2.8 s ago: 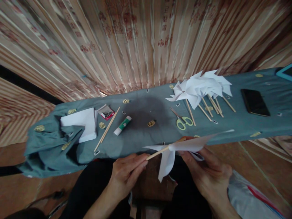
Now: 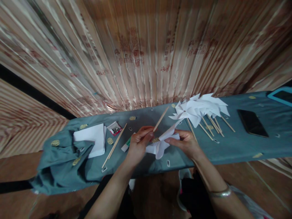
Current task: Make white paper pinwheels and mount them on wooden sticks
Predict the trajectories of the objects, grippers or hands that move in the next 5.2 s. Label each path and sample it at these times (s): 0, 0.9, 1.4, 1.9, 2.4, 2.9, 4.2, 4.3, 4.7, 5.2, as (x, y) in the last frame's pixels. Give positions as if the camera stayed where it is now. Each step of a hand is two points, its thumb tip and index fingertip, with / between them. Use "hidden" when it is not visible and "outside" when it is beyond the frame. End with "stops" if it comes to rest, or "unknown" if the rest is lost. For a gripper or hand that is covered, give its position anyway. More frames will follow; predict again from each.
white paper pinwheel: (163, 141) (176, 144) (171, 145) (166, 148) (167, 146) (164, 145) (148, 143) (148, 143) (149, 140) (146, 141)
wooden stick: (153, 131) (163, 140) (156, 136) (156, 140) (156, 141) (155, 141) (139, 140) (140, 140) (139, 141) (137, 143)
left hand: (155, 133)/(157, 131) (163, 143)/(164, 147) (154, 138)/(155, 137) (155, 142)/(158, 142) (155, 144)/(157, 146) (154, 144)/(155, 146) (137, 141)/(146, 146) (137, 140)/(144, 146) (145, 152)/(146, 142) (145, 153)/(145, 144)
right hand: (165, 141)/(164, 138) (188, 142)/(182, 135) (181, 144)/(175, 139) (177, 146)/(167, 140) (177, 145)/(171, 139) (176, 141)/(168, 137) (150, 144)/(148, 140) (150, 144)/(149, 140) (149, 141)/(150, 139) (145, 141)/(148, 139)

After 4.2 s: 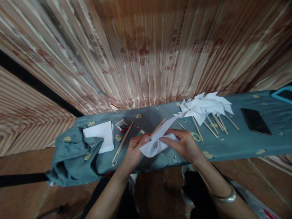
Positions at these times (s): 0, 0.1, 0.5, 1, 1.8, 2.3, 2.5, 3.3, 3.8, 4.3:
white paper pinwheel: (159, 139) (159, 139) (159, 136) (156, 137) (149, 138) (157, 136) (159, 140) (166, 143) (168, 143) (164, 140)
wooden stick: (151, 136) (151, 135) (150, 137) (147, 139) (152, 130) (146, 130) (143, 130) (162, 131) (164, 131) (167, 129)
left hand: (151, 136)/(157, 141) (150, 136)/(155, 142) (156, 147)/(157, 138) (155, 148)/(155, 140) (149, 140)/(150, 138) unknown
right hand: (161, 140)/(158, 136) (161, 139)/(159, 136) (160, 136)/(160, 135) (156, 136)/(158, 135) (151, 139)/(153, 137) (159, 138)/(159, 136) (164, 140)/(162, 140) (178, 143)/(170, 136) (181, 141)/(173, 133) (179, 136)/(170, 133)

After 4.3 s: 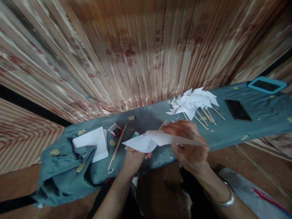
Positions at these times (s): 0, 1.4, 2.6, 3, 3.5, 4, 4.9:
white paper pinwheel: (156, 140) (152, 143) (152, 142) (152, 142) (152, 142) (153, 141) (157, 134)
wooden stick: (160, 128) (158, 132) (158, 132) (158, 132) (158, 132) (158, 132) (147, 157)
left hand: (149, 142)/(149, 154) (148, 142)/(147, 140) (148, 142)/(146, 141) (148, 142)/(146, 140) (147, 141)/(146, 140) (147, 141)/(146, 141) (147, 145)/(148, 143)
right hand: (170, 134)/(161, 132) (170, 139)/(162, 137) (169, 138)/(161, 137) (169, 138)/(161, 137) (169, 138)/(160, 136) (166, 137)/(161, 136) (160, 135)/(159, 134)

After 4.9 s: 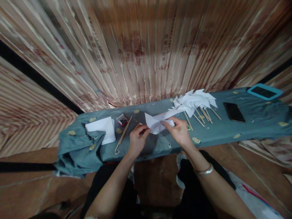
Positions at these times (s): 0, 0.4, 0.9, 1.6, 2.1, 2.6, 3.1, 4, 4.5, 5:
white paper pinwheel: (159, 122) (157, 134) (155, 143) stops
wooden stick: (150, 140) (145, 149) (153, 160) (156, 163) (157, 162) (157, 161) stops
left hand: (150, 130)/(151, 129) (153, 147)/(151, 144) (157, 160)/(155, 155) (159, 157)/(156, 154) (160, 155)/(162, 156) (159, 155)/(162, 156) (159, 154)/(162, 156) (159, 152)/(163, 162) (159, 152)/(163, 160) (159, 153)/(163, 158)
right hand: (162, 122)/(161, 122) (158, 134)/(160, 135) (157, 144)/(158, 143) stops

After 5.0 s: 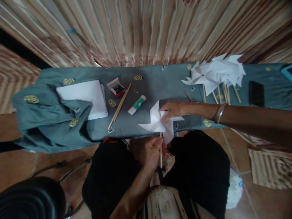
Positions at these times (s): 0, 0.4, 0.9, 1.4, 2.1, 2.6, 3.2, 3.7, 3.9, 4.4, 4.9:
white paper pinwheel: (160, 122) (160, 122) (160, 122) (160, 122) (161, 122) (161, 122) (161, 122) (161, 122) (163, 121) (168, 123) (166, 121)
wooden stick: (161, 143) (161, 143) (162, 144) (161, 142) (163, 142) (165, 142) (161, 142) (163, 146) (164, 147) (167, 150) (164, 147)
left hand: (165, 136)/(166, 141) (165, 137)/(166, 140) (165, 137)/(167, 141) (164, 136)/(167, 145) (166, 136)/(169, 144) (167, 135)/(171, 142) (164, 135)/(167, 144) (166, 139)/(167, 145) (168, 139)/(169, 145) (173, 141)/(173, 146) (170, 137)/(170, 140)
right hand: (161, 122)/(163, 121) (162, 122)/(165, 119) (162, 122)/(166, 119) (162, 122)/(167, 120) (161, 122)/(167, 120) (160, 122)/(168, 118) (160, 122)/(167, 119) (162, 124)/(166, 121) (164, 124)/(167, 120) (171, 126)/(171, 123) (169, 122)/(170, 120)

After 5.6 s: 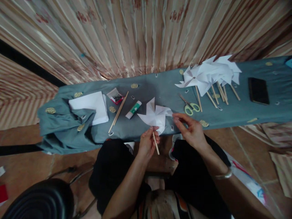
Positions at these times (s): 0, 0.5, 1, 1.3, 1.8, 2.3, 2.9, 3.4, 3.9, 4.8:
wooden stick: (154, 136) (154, 136) (153, 137) (153, 137) (153, 137) (152, 138) (132, 118) (130, 108) (128, 106) (128, 106)
left hand: (155, 124)/(158, 128) (155, 124)/(157, 128) (154, 125)/(157, 130) (154, 126)/(156, 130) (154, 126)/(156, 130) (153, 128)/(157, 131) (137, 122)/(136, 118) (130, 109)/(132, 106) (139, 111)/(141, 107) (154, 116)/(149, 105)
right hand: (174, 120)/(171, 115) (166, 131)/(166, 125) (165, 125)/(165, 122) (168, 130)/(168, 127) (164, 130)/(163, 127) (164, 128)/(161, 124) (160, 119)/(157, 116) (162, 118)/(158, 116) (162, 118)/(157, 117) (164, 117)/(160, 117)

